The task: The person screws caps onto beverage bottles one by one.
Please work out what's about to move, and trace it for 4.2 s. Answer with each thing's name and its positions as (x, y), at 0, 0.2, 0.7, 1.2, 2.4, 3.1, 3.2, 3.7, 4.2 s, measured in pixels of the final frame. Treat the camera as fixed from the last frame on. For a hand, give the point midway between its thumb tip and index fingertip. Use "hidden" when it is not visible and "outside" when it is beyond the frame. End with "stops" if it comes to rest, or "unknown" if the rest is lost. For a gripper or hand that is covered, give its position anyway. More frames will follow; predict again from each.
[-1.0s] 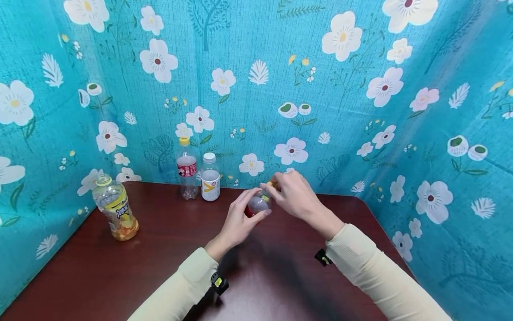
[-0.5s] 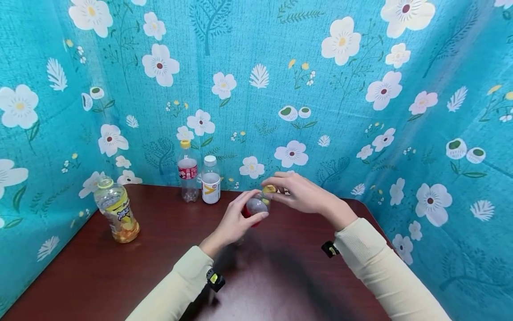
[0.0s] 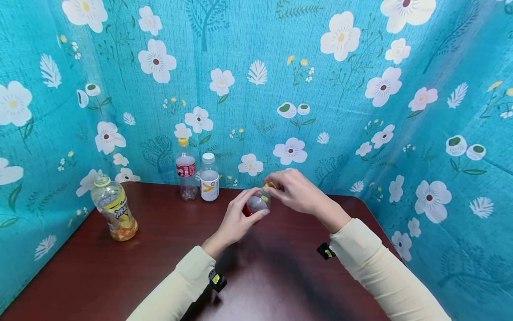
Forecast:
clear cola bottle with red label: (256, 206) (255, 205) (240, 194) (230, 184) (223, 180) stops
orange-yellow cola bottle cap: (269, 186) (269, 187) (246, 165) (229, 157) (223, 153) stops
iced tea bottle with yellow label: (115, 210) (115, 210) (115, 210) (115, 210) (115, 210) (115, 210) (115, 206) (130, 204) (181, 204)
left hand: (269, 200) (268, 200) (250, 178) (235, 168) (200, 169) (104, 190) (106, 191) (129, 188) (186, 190)
right hand: (267, 190) (267, 191) (279, 192) (283, 198) (271, 196) (269, 192) (268, 192) (268, 192) (265, 195)

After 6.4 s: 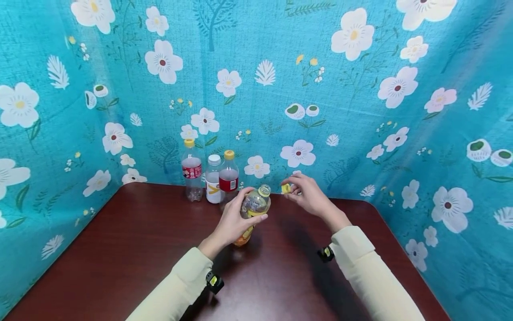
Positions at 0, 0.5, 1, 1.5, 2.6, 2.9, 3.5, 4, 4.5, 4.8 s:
iced tea bottle with yellow label: (252, 214) (259, 216) (266, 217) stops
lemon-yellow tea bottle cap: (286, 188) (290, 185) (290, 191) (290, 194) (286, 196) stops
left hand: (265, 203) (272, 205) (278, 206) (284, 211) stops
right hand: (286, 191) (292, 187) (292, 194) (291, 197) (287, 202) (286, 202) (294, 199) (287, 199) (285, 201) (290, 200)

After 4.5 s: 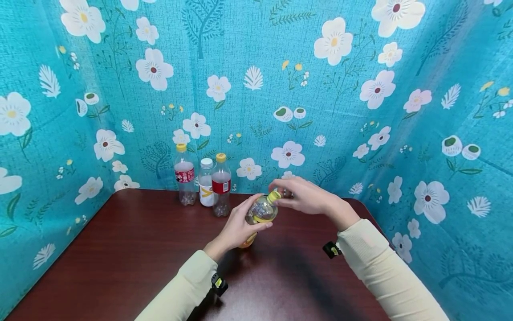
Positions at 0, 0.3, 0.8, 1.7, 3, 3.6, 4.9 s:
right hand: (275, 199) (279, 198) (278, 193) (287, 197) (276, 202) (278, 200) (271, 201)

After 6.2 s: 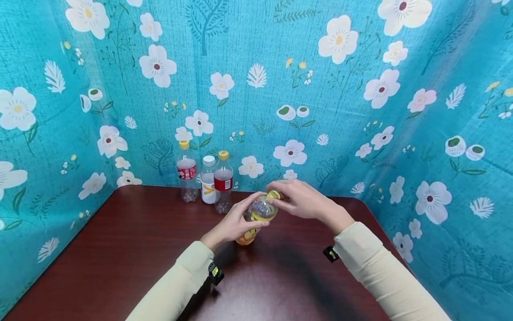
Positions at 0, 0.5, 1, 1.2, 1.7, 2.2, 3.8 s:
iced tea bottle with yellow label: (257, 217) (256, 218) (257, 217) (257, 217) (257, 217) (257, 217) (208, 207)
lemon-yellow tea bottle cap: (273, 196) (269, 194) (272, 194) (270, 196) (270, 198) (270, 194) (211, 179)
left hand: (270, 208) (268, 208) (268, 208) (268, 208) (268, 209) (268, 208) (214, 192)
right hand: (270, 199) (269, 199) (270, 198) (269, 199) (270, 200) (268, 195) (290, 205)

